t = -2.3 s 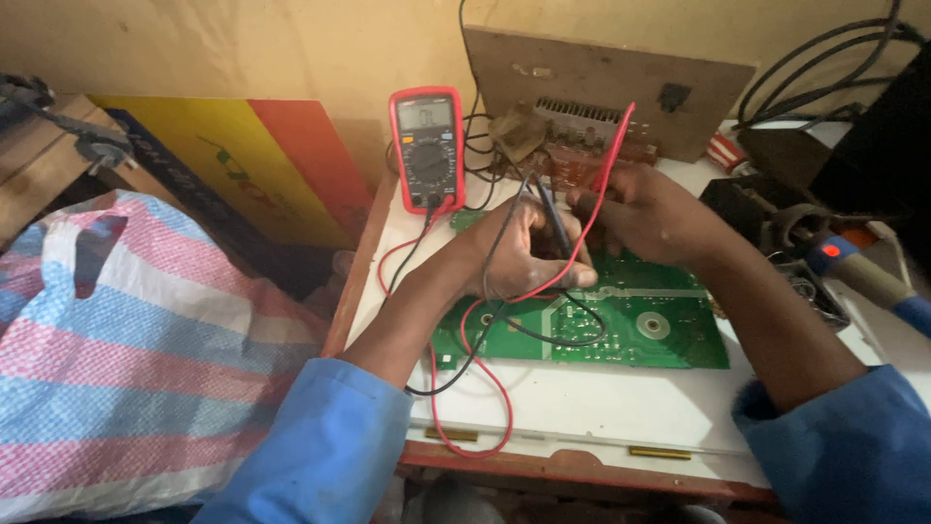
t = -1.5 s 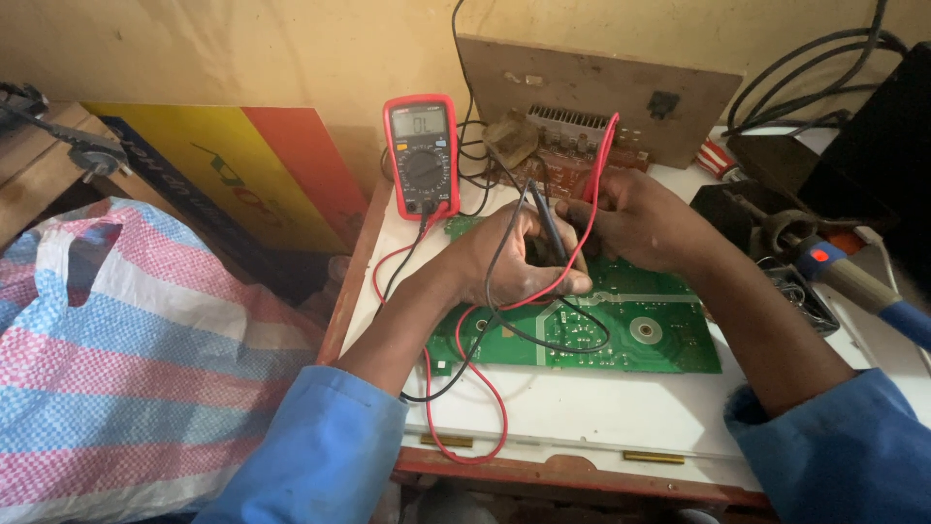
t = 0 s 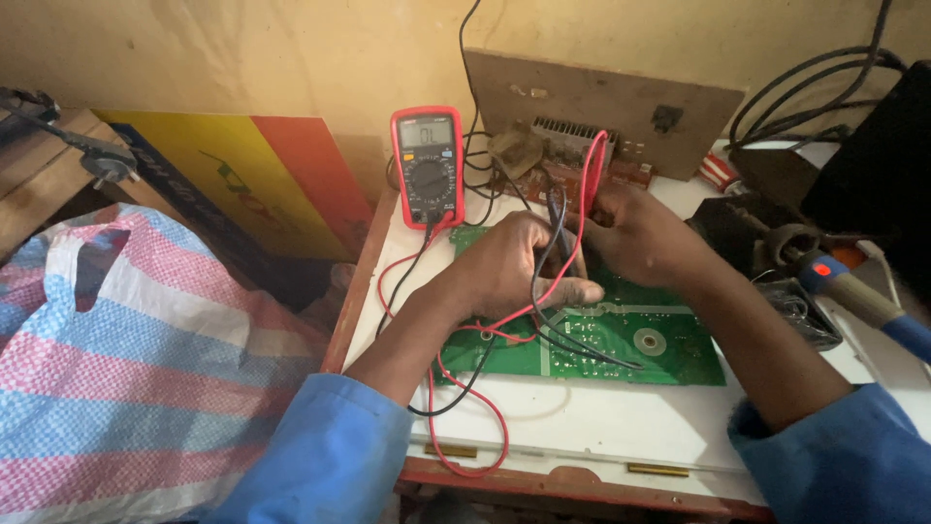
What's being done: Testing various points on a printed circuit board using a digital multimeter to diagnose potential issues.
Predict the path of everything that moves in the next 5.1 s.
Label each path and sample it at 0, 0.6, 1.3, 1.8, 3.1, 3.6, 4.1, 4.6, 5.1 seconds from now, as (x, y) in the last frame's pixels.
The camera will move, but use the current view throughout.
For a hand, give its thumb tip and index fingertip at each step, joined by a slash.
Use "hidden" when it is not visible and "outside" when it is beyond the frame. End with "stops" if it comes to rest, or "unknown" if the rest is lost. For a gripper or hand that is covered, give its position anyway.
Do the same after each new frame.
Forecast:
red multimeter probe: (591, 185) (572, 184) (573, 179) (577, 177) stops
left hand: (595, 292)/(578, 295) (598, 296)/(585, 293) (598, 305)/(593, 295) (596, 303)/(600, 294) stops
right hand: (565, 205)/(561, 229) (548, 201)/(539, 220) (548, 213)/(538, 213) (563, 212)/(578, 233) (559, 212)/(549, 230) (561, 208)/(554, 236) (558, 209)/(552, 234) (565, 215)/(553, 231) (566, 216)/(557, 237)

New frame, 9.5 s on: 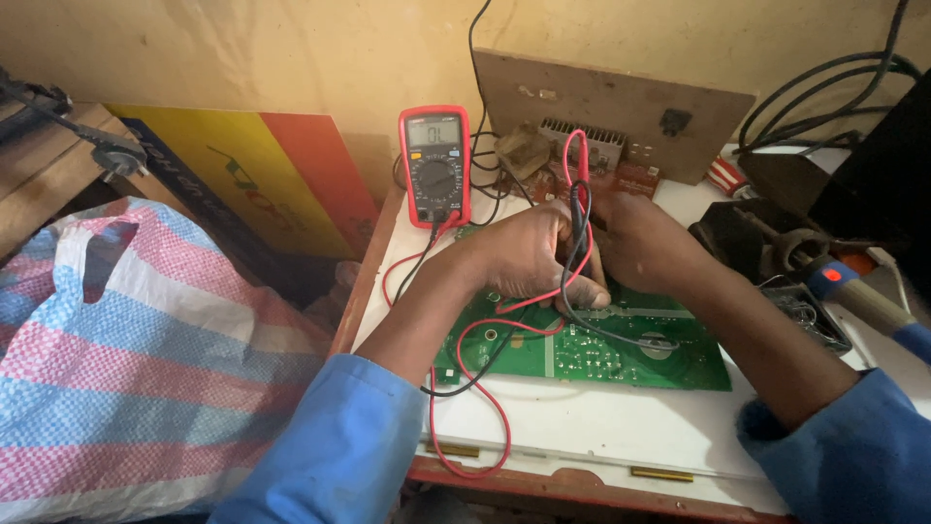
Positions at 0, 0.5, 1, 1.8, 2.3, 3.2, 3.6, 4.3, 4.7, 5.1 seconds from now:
right hand: (570, 218)/(556, 231) (565, 219)/(557, 243) (572, 221)/(559, 243) (577, 220)/(573, 244) (568, 209)/(565, 234) (581, 214)/(572, 238) (581, 226)/(569, 243) (583, 230)/(571, 242) (580, 228)/(570, 236) (580, 233)/(563, 240)

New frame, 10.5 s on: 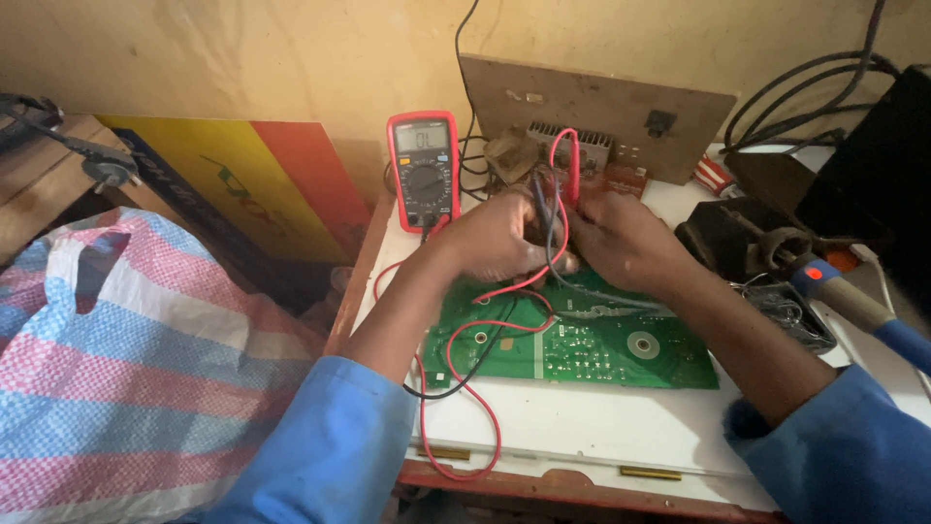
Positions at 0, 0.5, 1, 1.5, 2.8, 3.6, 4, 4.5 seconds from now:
red multimeter probe: (573, 178) (597, 170) (593, 177) (593, 177) (595, 178) (597, 174) (591, 176) (588, 175)
left hand: (577, 263)/(567, 261) (563, 239)/(561, 241) (573, 235)/(565, 243) (576, 239)/(569, 243) (578, 230)/(569, 240) (584, 247)/(567, 257) (575, 265)/(562, 275) (571, 259)/(558, 267)
right hand: (557, 201)/(564, 241) (571, 188)/(569, 228) (571, 198)/(566, 230) (574, 201)/(571, 235) (574, 201)/(578, 250) (577, 192)/(580, 241) (567, 195)/(571, 240) (557, 195)/(569, 237)

